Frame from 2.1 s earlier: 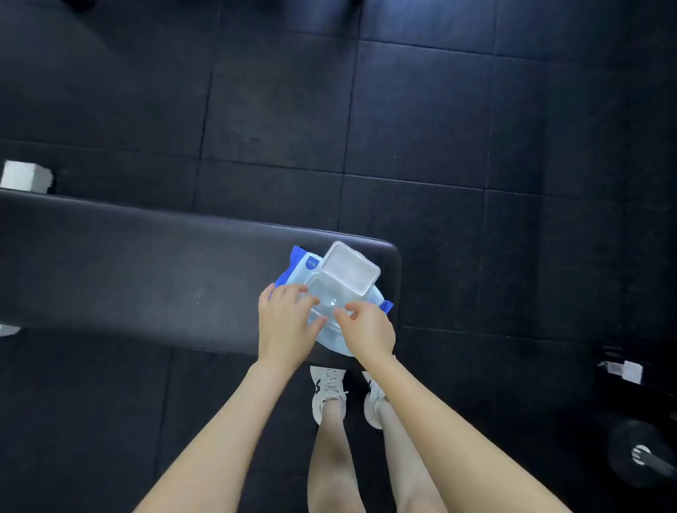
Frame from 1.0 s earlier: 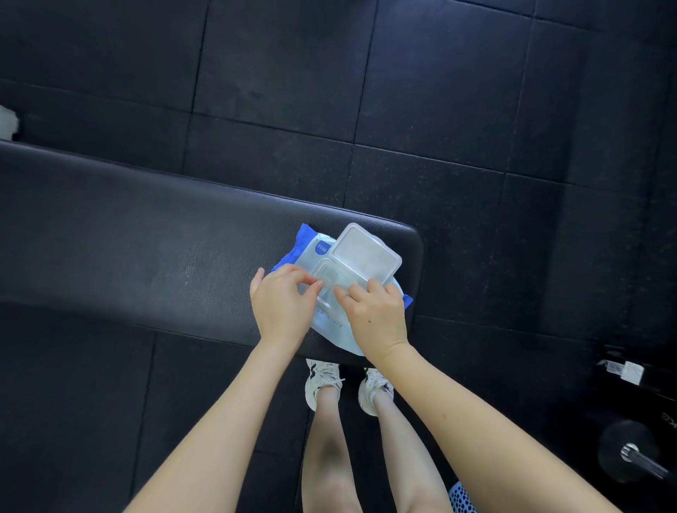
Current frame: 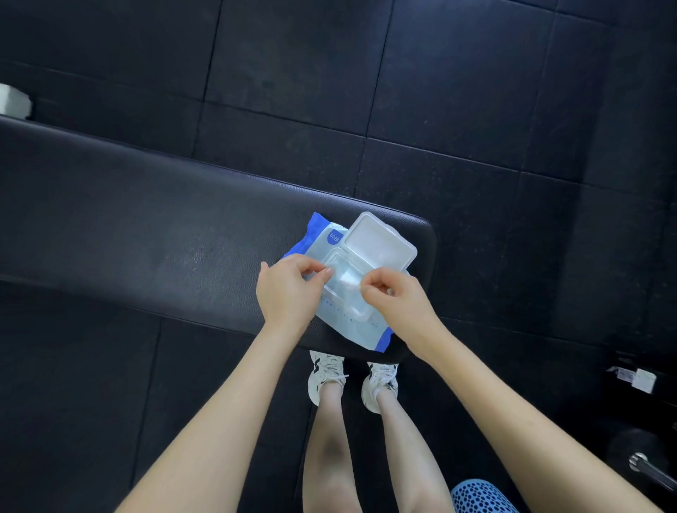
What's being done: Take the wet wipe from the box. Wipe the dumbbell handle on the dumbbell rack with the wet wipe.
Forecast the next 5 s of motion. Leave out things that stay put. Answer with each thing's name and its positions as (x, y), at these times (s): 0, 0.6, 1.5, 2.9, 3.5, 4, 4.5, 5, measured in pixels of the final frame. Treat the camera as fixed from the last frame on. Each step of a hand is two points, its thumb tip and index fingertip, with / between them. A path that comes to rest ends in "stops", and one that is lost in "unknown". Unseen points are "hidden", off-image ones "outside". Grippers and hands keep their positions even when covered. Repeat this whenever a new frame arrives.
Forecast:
white wet wipe: hidden (372, 288) outside hidden hidden outside outside outside
left hand: (325, 263)/(324, 270) (328, 265)/(328, 271) outside unknown
right hand: (360, 288)/(356, 292) (394, 291)/(391, 304) outside unknown

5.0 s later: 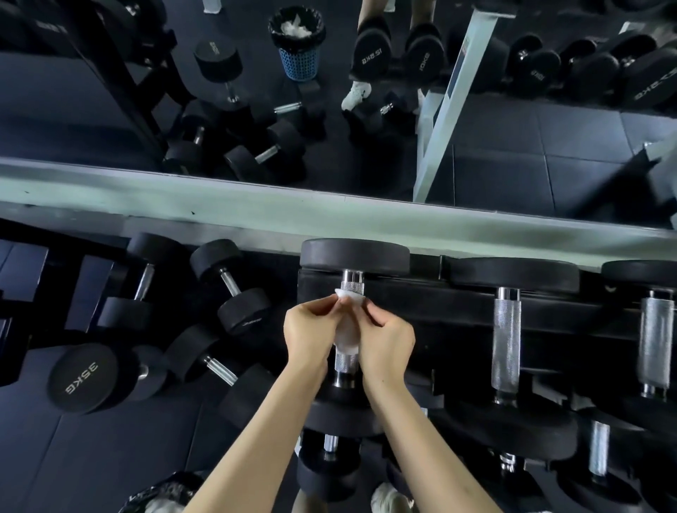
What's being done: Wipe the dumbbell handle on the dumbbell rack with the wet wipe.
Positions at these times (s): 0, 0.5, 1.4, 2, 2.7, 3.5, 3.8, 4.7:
white wet wipe: (348, 323) (347, 335) (352, 301) (355, 332) (364, 317) (357, 321) (360, 333) (337, 316)
left hand: (347, 296)/(342, 295) (345, 320)/(342, 320) (355, 367)/(337, 343) (341, 407)/(312, 350) (342, 405)/(309, 346) (339, 399)/(310, 340) (339, 401)/(312, 341) (336, 393)/(292, 348)
right hand: (355, 299)/(350, 301) (359, 313)/(361, 314) (363, 297)/(362, 326) (358, 324)/(370, 350) (362, 313)/(360, 299) (352, 304)/(349, 304) (351, 317)/(349, 308) (362, 313)/(335, 305)

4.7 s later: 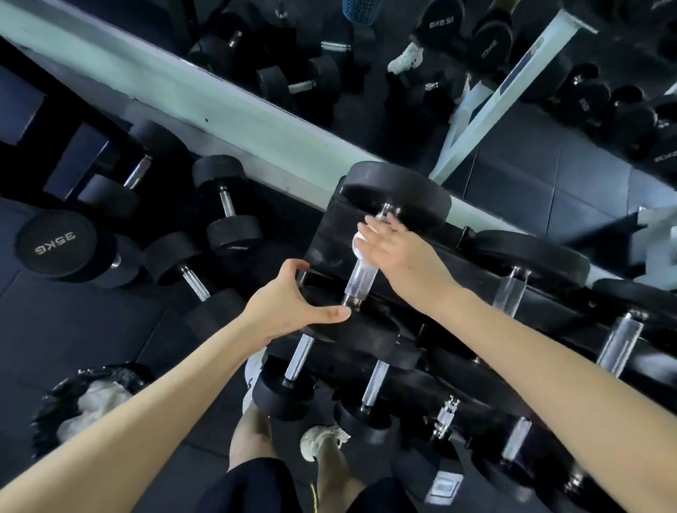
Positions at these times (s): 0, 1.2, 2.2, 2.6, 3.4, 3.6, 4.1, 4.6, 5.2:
white wet wipe: (362, 246) hidden (388, 246) (381, 253) (378, 244) (367, 262) (373, 267) (384, 243) (382, 251)
left hand: (350, 308)/(310, 262) (351, 306)/(312, 261) (350, 309)/(315, 265) (351, 309)/(316, 266) (346, 247)/(345, 245) (355, 260)/(359, 253) (373, 256)/(362, 248) (392, 221)/(380, 224) (394, 235)/(381, 230)
right hand: (389, 249)/(361, 237) (367, 272)/(351, 278) (387, 236)/(380, 224) (391, 231)/(378, 229) (389, 250)/(375, 230) (395, 277)/(380, 262) (383, 266)/(381, 280) (390, 236)/(393, 241) (388, 259)/(388, 259)

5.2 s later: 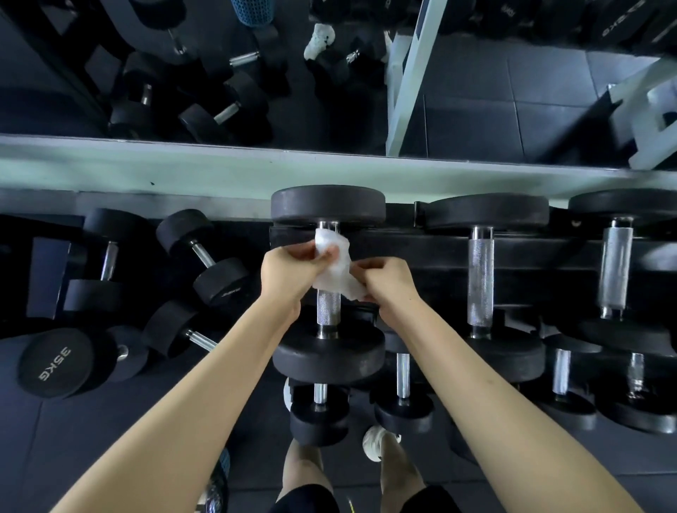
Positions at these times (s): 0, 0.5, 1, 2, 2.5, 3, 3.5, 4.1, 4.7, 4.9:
white wet wipe: (335, 265) (348, 285) (524, 305) (495, 248) (497, 299) (496, 293) (491, 243) (470, 269) (461, 287) (456, 278)
left hand: (339, 247)/(325, 246) (337, 283)/(328, 282) (512, 299)/(511, 312) (513, 327)/(472, 300) (503, 345)/(455, 316) (521, 366)/(450, 322) (529, 369)/(450, 322) (509, 357)/(446, 319) stops
right hand: (347, 269)/(346, 270) (369, 292)/(373, 293) (531, 291)/(522, 267) (496, 253)/(490, 244) (486, 291)/(494, 288) (485, 289)/(495, 287) (499, 261)/(479, 275) (491, 288)/(471, 299) (492, 300)/(463, 311) (493, 258)/(457, 279)

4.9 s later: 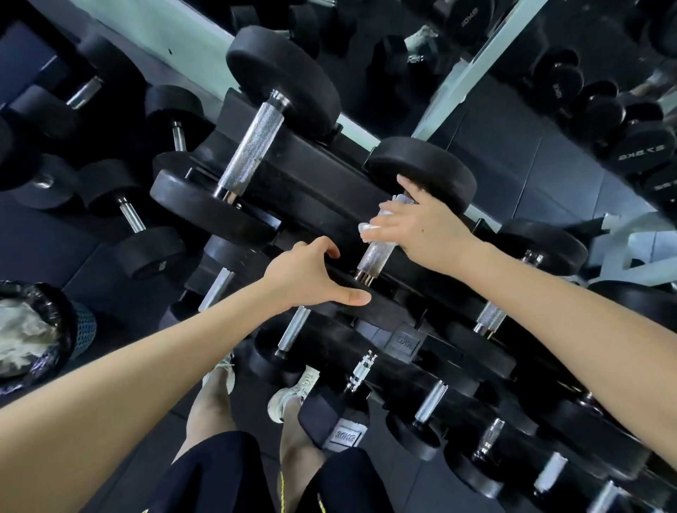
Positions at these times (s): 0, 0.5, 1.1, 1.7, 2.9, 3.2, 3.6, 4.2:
white wet wipe: (370, 226) (374, 225) (421, 250) (383, 227) (400, 229) (406, 223) (393, 227) (380, 268)
left hand: (368, 294)/(338, 252) (368, 294)/(333, 251) (382, 252)/(377, 204) (461, 174)/(420, 161) (439, 163)/(414, 142) stops
right hand: (410, 222)/(372, 229) (412, 223)/(375, 234) (434, 261)/(428, 235) (387, 224)/(385, 215) (413, 225)/(410, 214) (390, 221)/(392, 224) (389, 218)/(392, 230) (368, 263)/(391, 284)

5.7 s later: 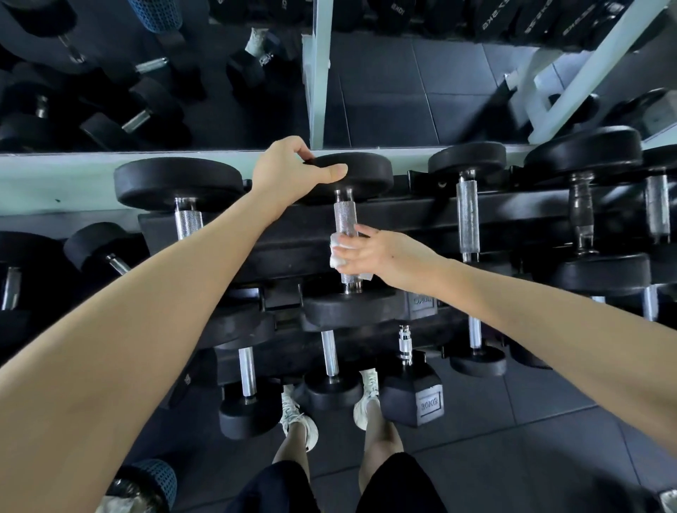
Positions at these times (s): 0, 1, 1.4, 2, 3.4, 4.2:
white wet wipe: (341, 255) (480, 190) (453, 204) (504, 207) (464, 202) (455, 191)
left hand: (348, 163)/(314, 161) (481, 170)/(471, 163) (470, 158)/(458, 139) (496, 144)/(468, 135) (478, 151)/(457, 141) (481, 148)/(460, 141)
right hand: (381, 257)/(347, 267) (500, 205)/(470, 191) (476, 213)/(455, 218) (514, 204)/(495, 189) (460, 202)/(454, 201) (465, 221)/(447, 203)

